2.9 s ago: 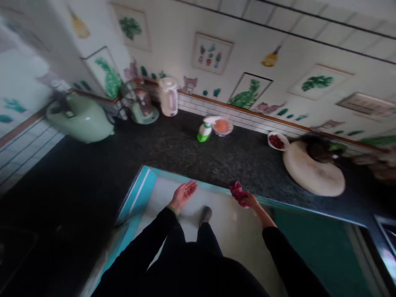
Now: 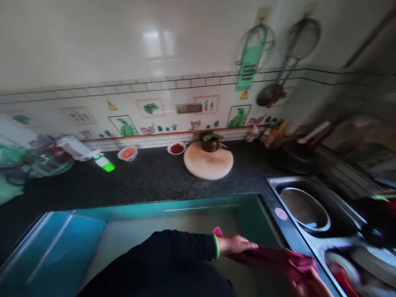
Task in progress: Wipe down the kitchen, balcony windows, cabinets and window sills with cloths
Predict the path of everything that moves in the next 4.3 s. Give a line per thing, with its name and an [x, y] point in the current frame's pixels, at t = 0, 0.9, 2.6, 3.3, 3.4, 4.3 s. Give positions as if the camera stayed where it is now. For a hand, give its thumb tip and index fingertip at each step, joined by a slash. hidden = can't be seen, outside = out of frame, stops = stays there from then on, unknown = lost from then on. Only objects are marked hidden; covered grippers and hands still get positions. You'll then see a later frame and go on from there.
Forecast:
magenta cloth: [272, 260] [300, 191] [308, 200] [315, 194] [319, 194] [316, 187]
left hand: [262, 247]/[259, 254] [295, 190]/[294, 186] [305, 192]/[301, 197] [307, 197]/[312, 200] [308, 193]/[312, 197] [308, 181]/[310, 183]
right hand: [292, 261]/[297, 237] [298, 201]/[298, 200] [315, 196]/[308, 196] [331, 190]/[320, 195] [336, 188]/[324, 194] [330, 186]/[323, 190]

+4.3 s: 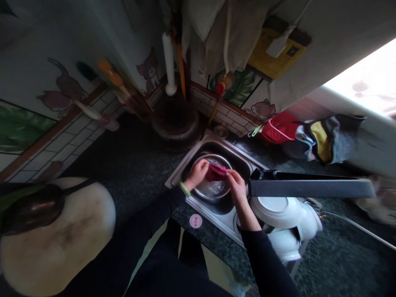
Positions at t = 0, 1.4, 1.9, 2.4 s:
left hand: [208, 164]/[211, 166] [206, 181]/[208, 180] [215, 176]/[219, 170] [213, 173]/[216, 175]
right hand: [226, 172]/[223, 172] [212, 181]/[211, 184] [222, 178]/[221, 178] [215, 182]/[215, 175]

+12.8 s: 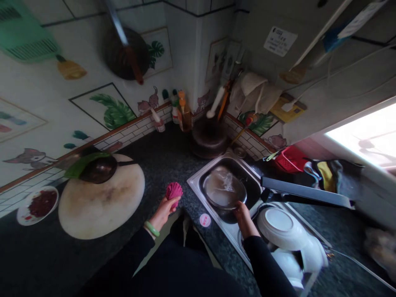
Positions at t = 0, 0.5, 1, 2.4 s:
magenta cloth: [174, 193] [174, 190] [178, 189] [188, 186]
stainless steel basin: hidden [225, 188] [228, 183] [215, 182]
left hand: [181, 196]/[178, 195] [182, 194]/[179, 194] [186, 193]/[182, 192] [197, 193]/[191, 192]

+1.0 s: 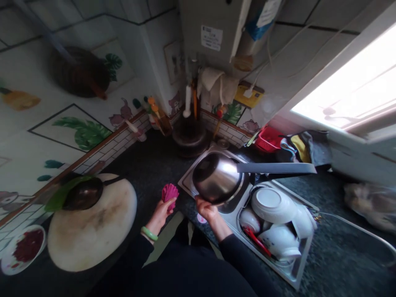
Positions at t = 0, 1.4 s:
magenta cloth: [170, 195] [178, 190]
stainless steel basin: [216, 177] [203, 179]
left hand: [178, 197]/[174, 197] [187, 194]/[182, 195]

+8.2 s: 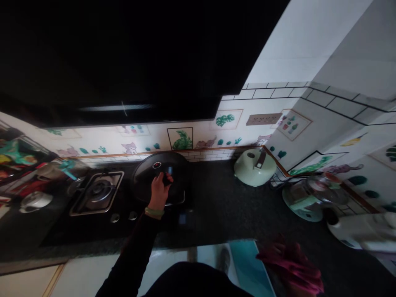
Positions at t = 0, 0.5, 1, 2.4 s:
magenta cloth: hidden hidden [324, 266] [215, 191]
glass wok lid with black handle: [162, 177] [189, 166] [247, 210] [231, 208]
left hand: [165, 169]/[164, 173] [191, 173]/[190, 174] [250, 212]/[243, 218] [232, 214]/[225, 203]

